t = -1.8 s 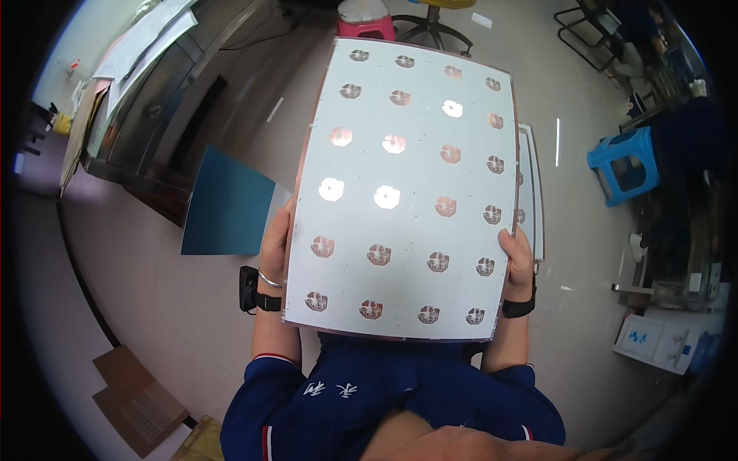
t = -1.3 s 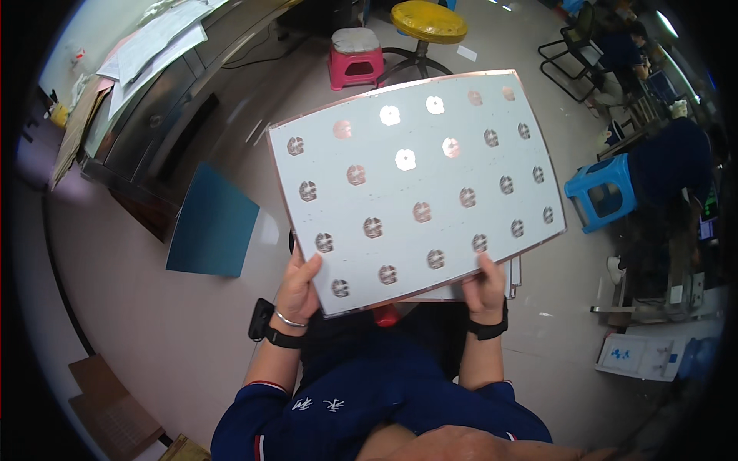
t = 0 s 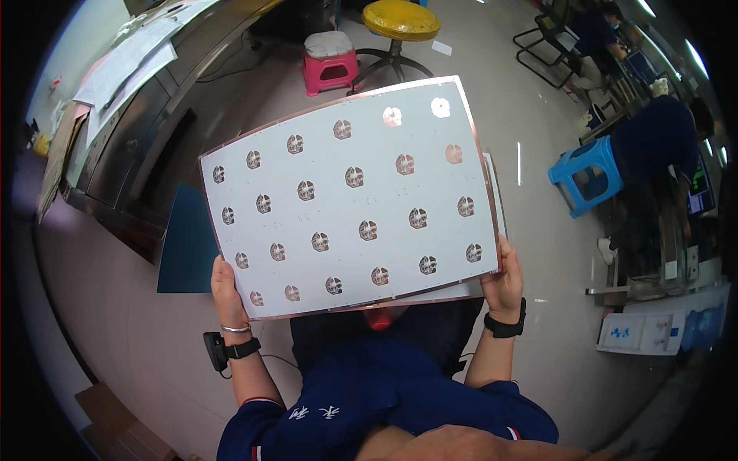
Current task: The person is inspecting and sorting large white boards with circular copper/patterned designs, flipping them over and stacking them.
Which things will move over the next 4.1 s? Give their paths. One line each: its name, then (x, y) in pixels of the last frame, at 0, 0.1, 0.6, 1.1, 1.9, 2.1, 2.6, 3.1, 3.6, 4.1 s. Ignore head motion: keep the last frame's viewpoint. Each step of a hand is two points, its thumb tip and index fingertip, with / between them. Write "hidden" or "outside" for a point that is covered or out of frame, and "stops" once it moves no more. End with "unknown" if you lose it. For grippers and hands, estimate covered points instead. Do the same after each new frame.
white copper-patterned board with teal back: (357, 204) (352, 205) (325, 240) (236, 236) (204, 246) (197, 242) (200, 248) (208, 244) stops
white copper-patterned board with teal back: (450, 292) (450, 292) (450, 292) (450, 292) (450, 292) (450, 292) (450, 292) (450, 292) (450, 292) (382, 219)
left hand: (224, 261)/(235, 251) (222, 261)/(233, 251) (218, 263)/(234, 251) (245, 278)/(247, 260) (210, 288)/(216, 276) (199, 281)/(208, 281) (194, 287)/(196, 287) (187, 280)/(181, 280) (243, 277)/(247, 273) (283, 247)/(282, 247)
right hand: (515, 248)/(487, 228) (513, 248)/(485, 230) (484, 245)/(464, 230) (323, 296)/(314, 266) (369, 266)/(363, 235) (363, 264)/(356, 236) (360, 271)/(350, 248) (361, 280)/(348, 262) (502, 232)/(510, 214) (484, 242)/(495, 222)

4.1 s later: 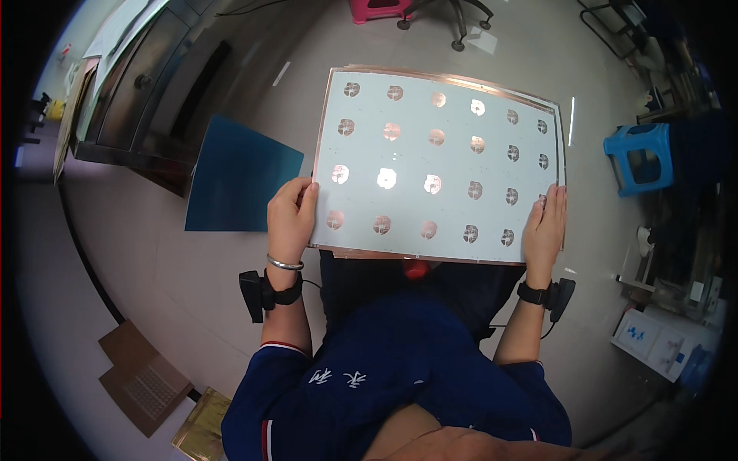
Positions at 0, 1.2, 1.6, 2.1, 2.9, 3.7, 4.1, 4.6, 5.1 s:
white copper-patterned board with teal back: (446, 164) (457, 165) (430, 112) (472, 162) (462, 161) (442, 163) (442, 164) (438, 180) (325, 168)
left hand: (314, 184)/(313, 184) (230, 181)/(261, 151) (367, 209)/(363, 169) (298, 175)/(333, 152) (292, 197)/(308, 185) (275, 199)/(289, 193) (272, 202)/(285, 195) (248, 207)/(278, 179) (293, 224)/(290, 203)
right hand: (542, 204)/(556, 185) (560, 216)/(548, 198) (535, 215)/(521, 189) (538, 218)/(524, 197) (600, 245)/(588, 217) (578, 236)/(569, 219) (575, 236)/(567, 218) (573, 218)/(554, 200) (430, 245)/(424, 197)

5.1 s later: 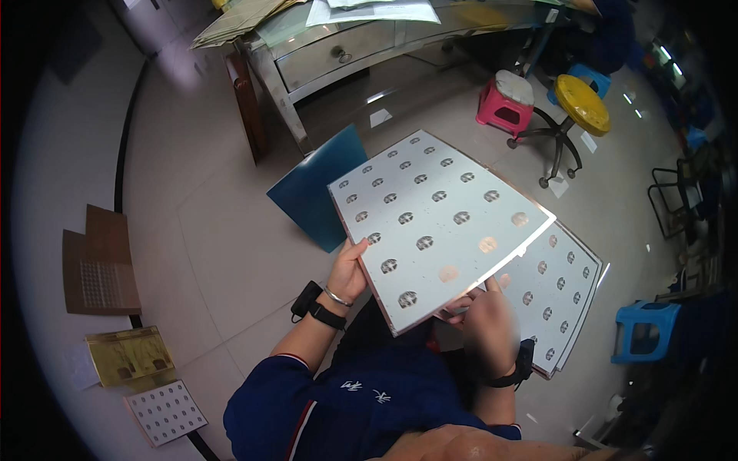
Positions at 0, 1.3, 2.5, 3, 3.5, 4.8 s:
white copper-patterned board with teal back: (424, 213) (336, 188) stops
white copper-patterned board with teal back: (548, 282) (548, 282) (530, 260) (540, 285) (560, 242) (564, 267)
left hand: (365, 240)/(369, 225) (342, 225)/(349, 221) (423, 235)/(424, 230) (399, 210)/(414, 211) (468, 278)/(472, 242) (419, 233)/(428, 231)
right hand: (479, 303)/(485, 270) (576, 338)/(587, 325) (561, 338)/(572, 325) (573, 351)/(571, 335) (557, 341)/(558, 318) (588, 366)/(591, 345)

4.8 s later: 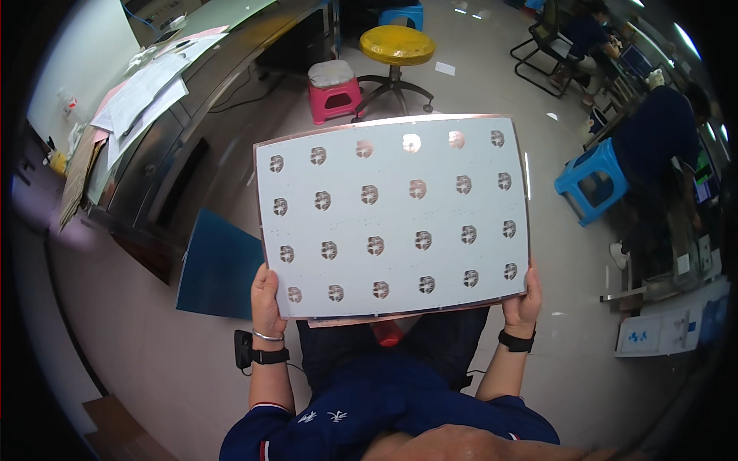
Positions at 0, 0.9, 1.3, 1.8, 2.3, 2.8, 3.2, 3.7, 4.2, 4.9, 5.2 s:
white copper-patterned board with teal back: (395, 217) (379, 228) (352, 215) (293, 252) (289, 283) (232, 271) (226, 269) stops
left hand: (272, 270)/(283, 262) (247, 276)/(262, 267) (218, 278)/(228, 253) (261, 304)/(263, 292) (277, 322)/(275, 319) (244, 320)/(251, 313) (277, 275)/(288, 266) (306, 267)/(306, 252) (303, 265)/(302, 252) (297, 263)/(295, 262) (286, 262)/(290, 259)
right hand: (532, 269)/(522, 247) (521, 265)/(504, 246) (484, 257)/(471, 237) (367, 310)/(354, 270) (382, 301)/(370, 269) (453, 265)/(451, 240) (505, 250)/(510, 230) (486, 258)/(490, 239) (497, 257)/(503, 238) unknown

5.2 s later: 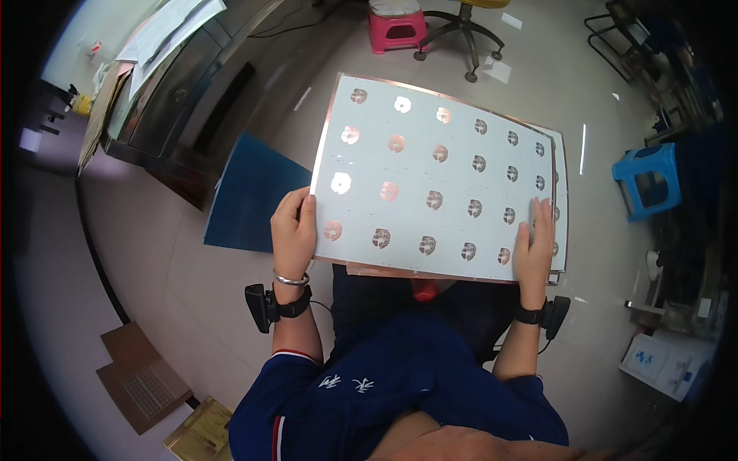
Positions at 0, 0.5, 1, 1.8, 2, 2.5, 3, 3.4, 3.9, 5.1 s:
white copper-patterned board with teal back: (437, 177) (457, 196) (452, 140) (496, 159) (497, 142) (470, 174) (444, 177) (429, 168) (326, 177) (252, 203)
left hand: (310, 196)/(315, 193) (292, 191)/(304, 190) (348, 227)/(363, 179) (316, 198)/(357, 175) (394, 241)/(403, 210) (317, 212)/(329, 196) (282, 210)/(298, 202) (247, 202)/(280, 179) (288, 227)/(296, 213) (295, 232)/(301, 226)
right hand: (529, 225)/(540, 201) (576, 242)/(571, 225) (553, 242)/(545, 218) (547, 243)/(543, 210) (520, 245)/(523, 212) (598, 258)/(600, 230) (583, 249)/(579, 219) (562, 230)/(550, 206) (439, 249)/(429, 197) (546, 229)/(549, 205)

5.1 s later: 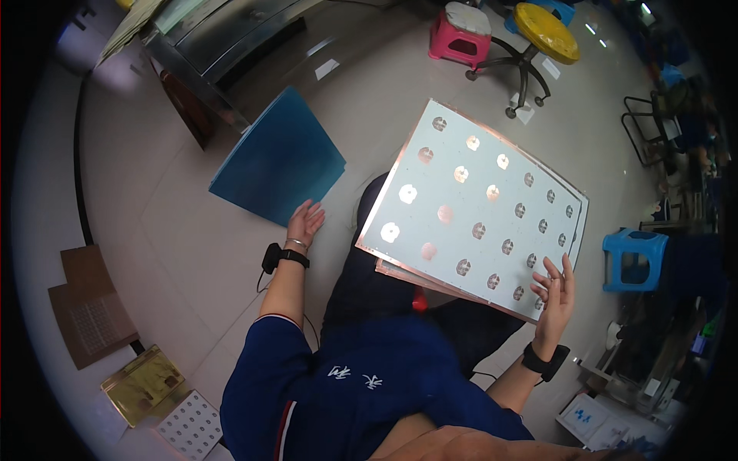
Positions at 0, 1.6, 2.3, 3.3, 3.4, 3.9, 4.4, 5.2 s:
white copper-patterned board with teal back: (487, 211) (551, 215) (544, 244) (552, 212) (550, 211) (527, 207) (519, 213) (504, 214)
left hand: (303, 204)/(310, 201) (340, 156)/(383, 138) (424, 218)/(440, 193) (371, 191)/(387, 186) (367, 189)/(383, 186) (341, 180)/(358, 180) (337, 178)/(355, 178) (334, 175)/(362, 178)
right hand: (559, 279)/(564, 258) (571, 287)/(567, 269) (563, 288)/(552, 263) (592, 309)/(593, 285) (591, 309)/(591, 284) (583, 301)/(576, 279) (576, 297)/(565, 281) (568, 288)/(558, 273)

